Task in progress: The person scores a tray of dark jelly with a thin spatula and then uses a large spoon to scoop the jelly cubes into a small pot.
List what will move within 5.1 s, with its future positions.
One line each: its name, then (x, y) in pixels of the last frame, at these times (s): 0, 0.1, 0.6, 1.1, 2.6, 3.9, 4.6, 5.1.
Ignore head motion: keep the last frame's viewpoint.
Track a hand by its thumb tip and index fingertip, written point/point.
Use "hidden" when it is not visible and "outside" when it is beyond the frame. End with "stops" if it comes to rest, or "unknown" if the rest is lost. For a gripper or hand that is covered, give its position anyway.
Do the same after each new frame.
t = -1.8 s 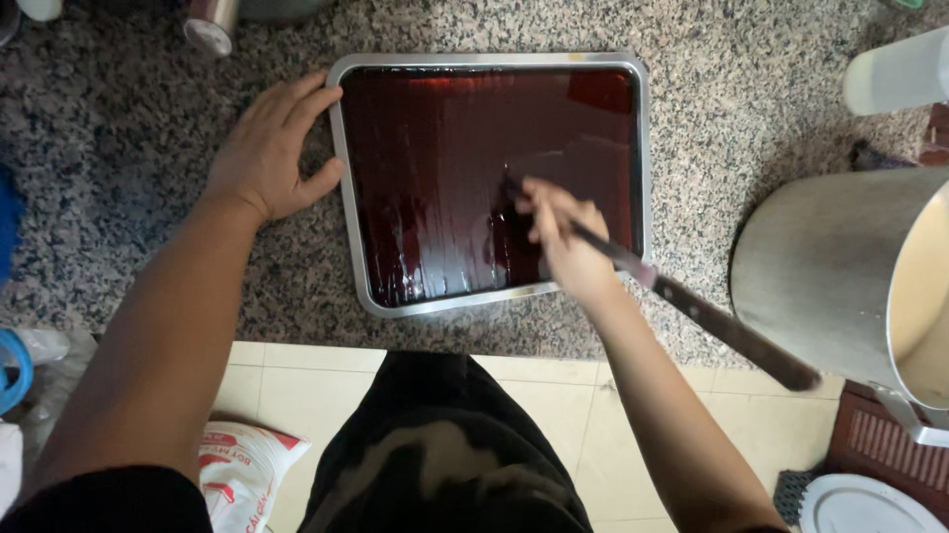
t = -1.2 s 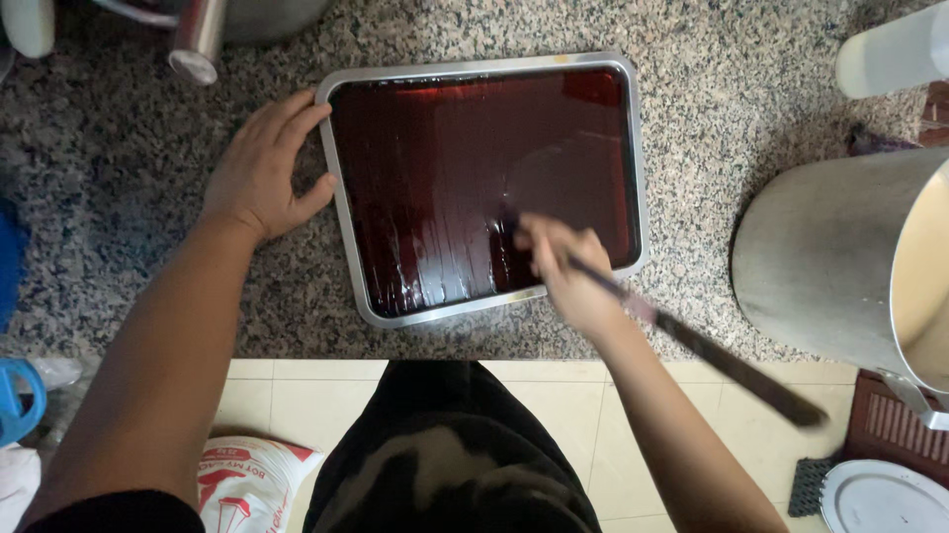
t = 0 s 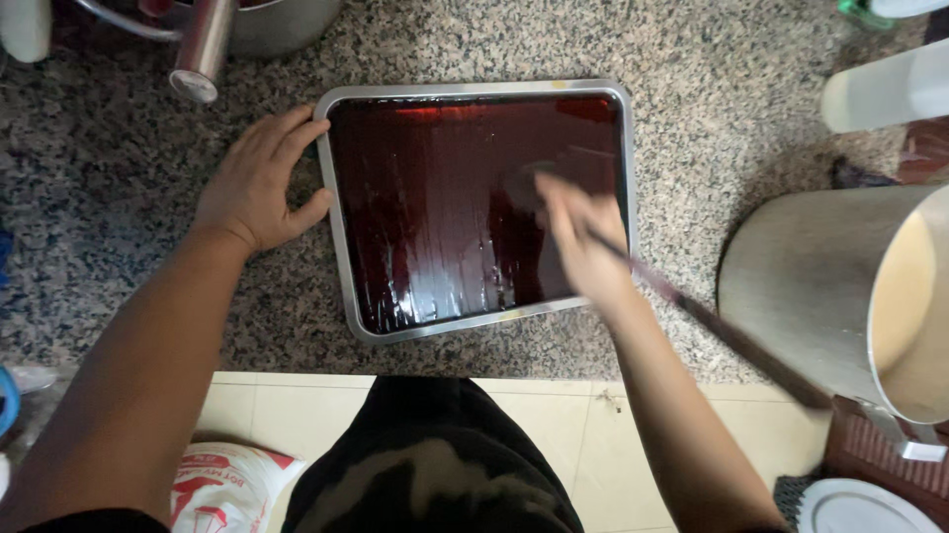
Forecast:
thin metal spatula with wooden handle: (664, 287) (645, 222) (701, 370) (631, 262) (640, 208) (680, 296) (712, 356) (670, 350)
right hand: (552, 195)/(538, 186) (536, 141)/(529, 123) (560, 300)/(545, 296) (536, 170)/(526, 158) (547, 132)/(538, 123) (587, 207)/(574, 196) (588, 271)/(572, 274) (566, 253)/(555, 239)

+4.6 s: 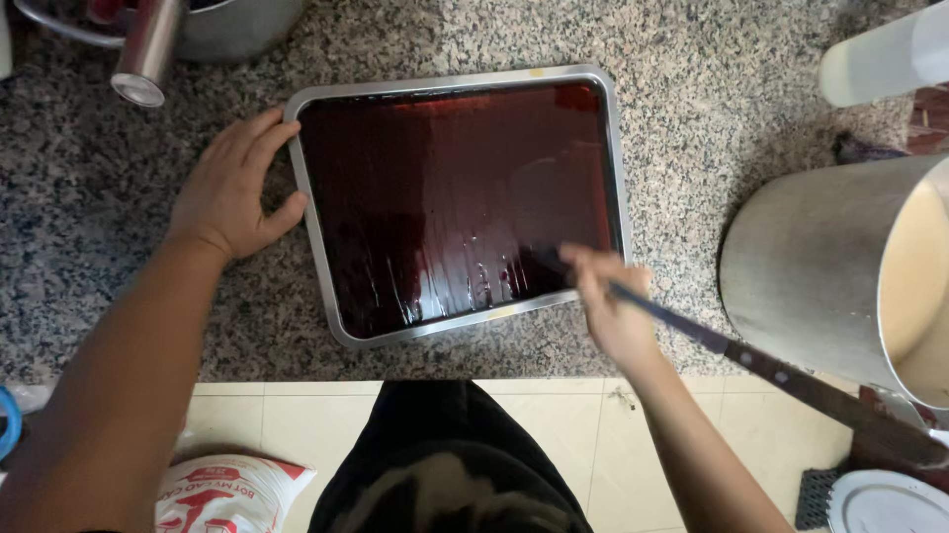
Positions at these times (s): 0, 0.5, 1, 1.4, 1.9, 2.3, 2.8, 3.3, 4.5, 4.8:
thin metal spatula with wooden handle: (706, 338) (662, 335) (639, 202) (708, 351) (658, 254) (702, 268) (704, 339) (660, 200) (717, 255) (695, 246)
right hand: (575, 259)/(560, 262) (552, 242)/(540, 228) (543, 129)/(538, 111) (582, 287)/(581, 311) (552, 160)/(541, 147) (573, 204)/(567, 195) (582, 276)/(566, 263) (563, 120)/(551, 108) (609, 164)/(596, 149) (581, 164)/(568, 156)

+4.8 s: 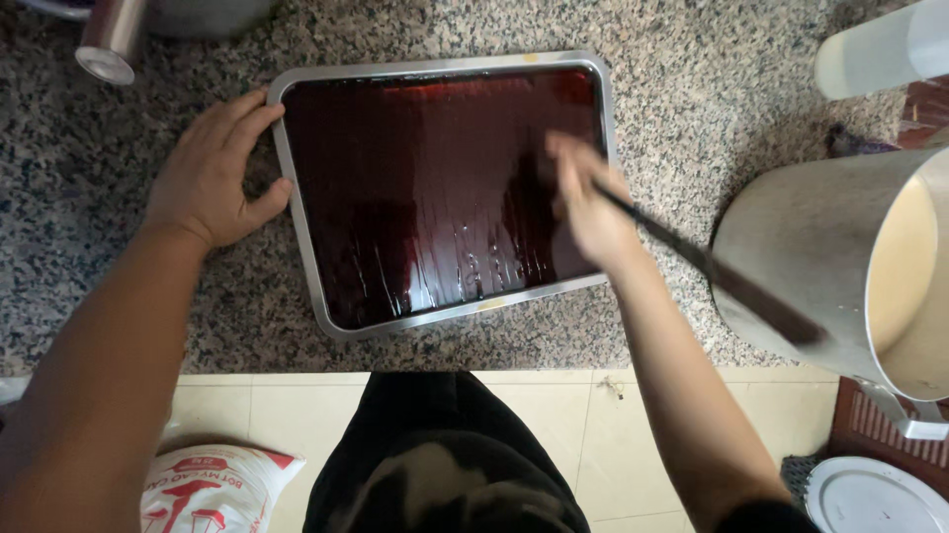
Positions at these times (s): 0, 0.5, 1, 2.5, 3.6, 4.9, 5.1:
thin metal spatula with wooden handle: (675, 241) (655, 184) (701, 344) (688, 305) (705, 274) (716, 302) (687, 254)
left hand: (283, 182)/(274, 107) (284, 181)/(273, 102) (280, 172)/(265, 95) (293, 208)/(289, 151) (293, 217)/(259, 157) (277, 212)/(299, 163) (279, 208)/(301, 157)
right hand: (563, 156)/(550, 148) (550, 112)/(539, 92) (598, 256)/(585, 236) (583, 242)/(566, 225) (604, 219)/(591, 204) (607, 268)/(591, 255) (601, 174)/(589, 157)

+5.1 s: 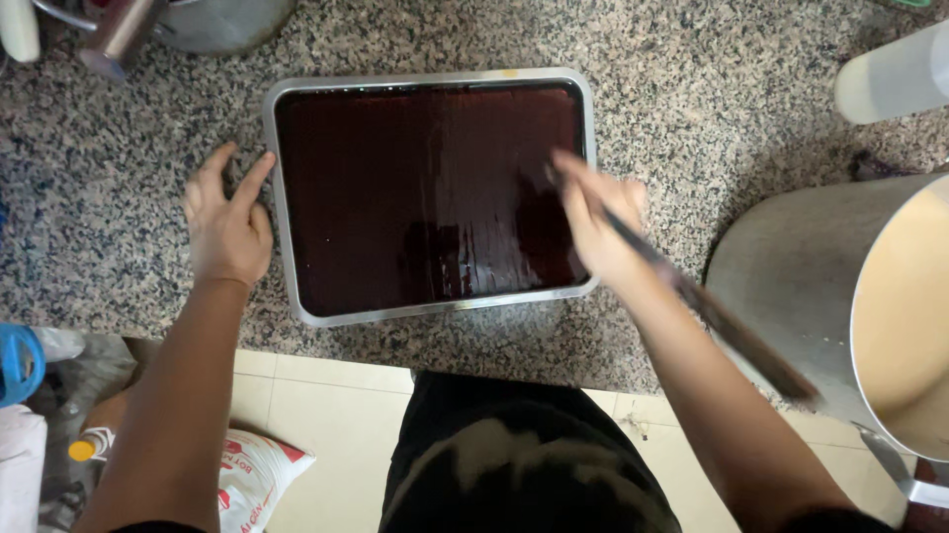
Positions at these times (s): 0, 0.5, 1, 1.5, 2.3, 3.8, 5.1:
thin metal spatula with wooden handle: (664, 271) (686, 358) (668, 255) (666, 207) (676, 186) (712, 275) (714, 244)
right hand: (571, 181)/(560, 163) (574, 285)/(561, 274) (572, 171)/(554, 160) (580, 141)/(566, 124) (592, 119)/(579, 107) (610, 192)/(588, 188) (616, 172)/(598, 164)

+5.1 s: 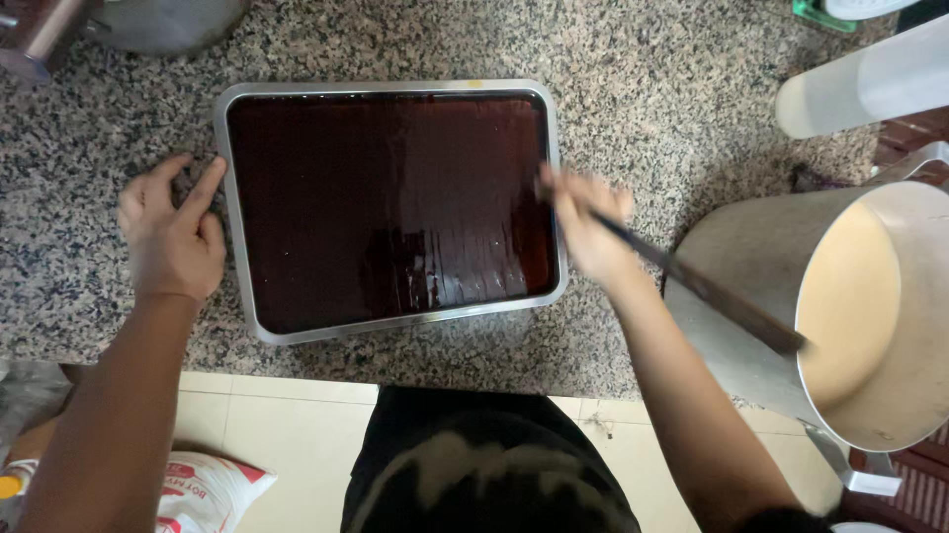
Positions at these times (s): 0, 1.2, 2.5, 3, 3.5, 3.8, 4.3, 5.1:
thin metal spatula with wooden handle: (657, 258) (650, 199) (657, 269) (666, 333) (690, 401) (625, 493) (483, 432) (714, 319)
metal tray of dark jelly: (393, 209) (393, 209) (393, 209) (393, 209) (393, 209) (393, 209) (419, 225) (530, 247)
left hand: (206, 220)/(226, 176) (209, 219)/(230, 175) (209, 220)/(228, 179) (205, 222)/(227, 185) (211, 229)/(236, 177) (230, 231)/(217, 177) (345, 86)/(347, 82) (425, 280)/(430, 275)
right hand: (564, 187)/(548, 178) (573, 118)/(563, 110) (577, 200)/(555, 189) (584, 252)/(562, 238) (595, 318)/(584, 303) (593, 359)/(590, 330) (471, 361)/(467, 323) (674, 239)/(646, 219)

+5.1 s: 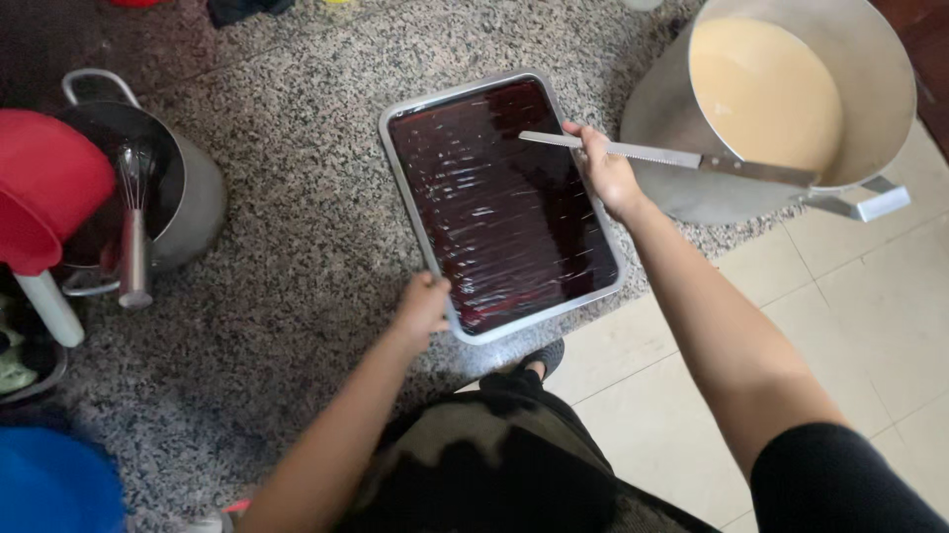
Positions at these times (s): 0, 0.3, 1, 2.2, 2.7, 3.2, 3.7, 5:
thin metal spatula with wooden handle: (664, 157) (580, 225) (495, 173) (585, 271) (503, 152) (521, 207) (577, 309) (594, 274)
left hand: (446, 282)/(449, 277) (424, 268)/(408, 232) (433, 282)/(417, 221) (431, 269)/(427, 219) (423, 268)/(421, 223) (426, 266)/(420, 220) stops
right hand: (589, 123)/(564, 125) (499, 170)/(489, 161) (419, 149)/(413, 144) (492, 236)/(484, 231) (420, 128)/(417, 122) (441, 183)/(434, 175) (493, 275)/(483, 265) (502, 235)/(492, 220)

